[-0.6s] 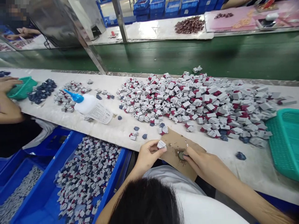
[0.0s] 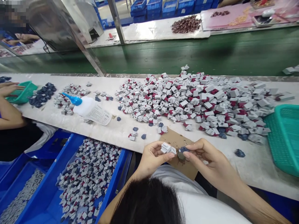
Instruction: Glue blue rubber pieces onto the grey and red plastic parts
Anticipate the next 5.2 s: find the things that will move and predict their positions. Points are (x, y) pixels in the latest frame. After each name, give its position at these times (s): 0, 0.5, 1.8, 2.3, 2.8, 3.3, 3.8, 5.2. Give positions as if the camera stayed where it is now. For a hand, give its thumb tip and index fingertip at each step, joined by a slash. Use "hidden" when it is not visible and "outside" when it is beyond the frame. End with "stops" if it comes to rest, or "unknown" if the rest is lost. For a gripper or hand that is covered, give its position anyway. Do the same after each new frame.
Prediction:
grey and red plastic part: (167, 148) (171, 153) hidden hidden hidden hidden hidden hidden
blue rubber piece: (184, 150) (179, 155) hidden hidden hidden hidden hidden hidden
grey and red plastic part: (185, 68) (185, 68) (185, 68) (178, 41) (189, 22) (153, 131) (165, 144) (162, 146)
blue rubber piece: hidden hidden hidden (267, 125) (298, 132) (200, 143) (187, 153) (179, 155)
left hand: (176, 155)/(169, 148) (184, 166)/(175, 155) (154, 64)/(149, 57) (161, 65)/(158, 63) (165, 56)/(161, 55) (159, 128)/(156, 126) (169, 144)/(168, 142) (169, 149)/(164, 147)
right hand: (186, 152)/(187, 152) (180, 156)/(187, 162) (272, 118)/(264, 113) (257, 124)/(253, 125) (276, 137)/(264, 131) (197, 147)/(192, 141) (187, 154)/(178, 152) (184, 156)/(176, 156)

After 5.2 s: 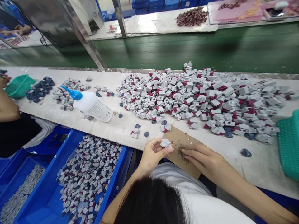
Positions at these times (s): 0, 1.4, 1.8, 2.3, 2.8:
grey and red plastic part: (165, 144) (176, 152) (179, 162) (140, 160) hidden
blue rubber piece: (184, 153) (187, 157) (166, 159) (147, 160) hidden
left hand: (174, 147)/(168, 145) (189, 158)/(180, 154) (184, 161)/(189, 157) (135, 154)/(142, 154) (103, 166)/(98, 178)
right hand: (189, 155)/(180, 154) (199, 129)/(182, 125) (189, 143)/(169, 155) (152, 135)/(148, 136) (164, 129)/(158, 125)

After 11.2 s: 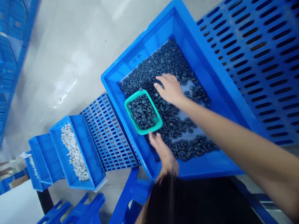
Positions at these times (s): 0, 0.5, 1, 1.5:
handful of blue rubber pieces: hidden (165, 135) (172, 156) (144, 121)
left hand: (154, 135)/(147, 132) (163, 140)/(162, 137) unknown
right hand: (150, 86)/(151, 85) (166, 131)/(163, 129) (166, 143)/(166, 144) (157, 120)/(153, 116)

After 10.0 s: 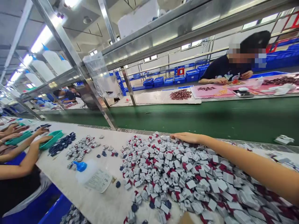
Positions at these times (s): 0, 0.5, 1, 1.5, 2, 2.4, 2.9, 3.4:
grey and red plastic part: (284, 139) (284, 139) (256, 141) outside hidden outside outside outside
right hand: (172, 140)/(170, 138) (286, 144)/(289, 143) (245, 140)/(245, 136) outside/(282, 174) unknown

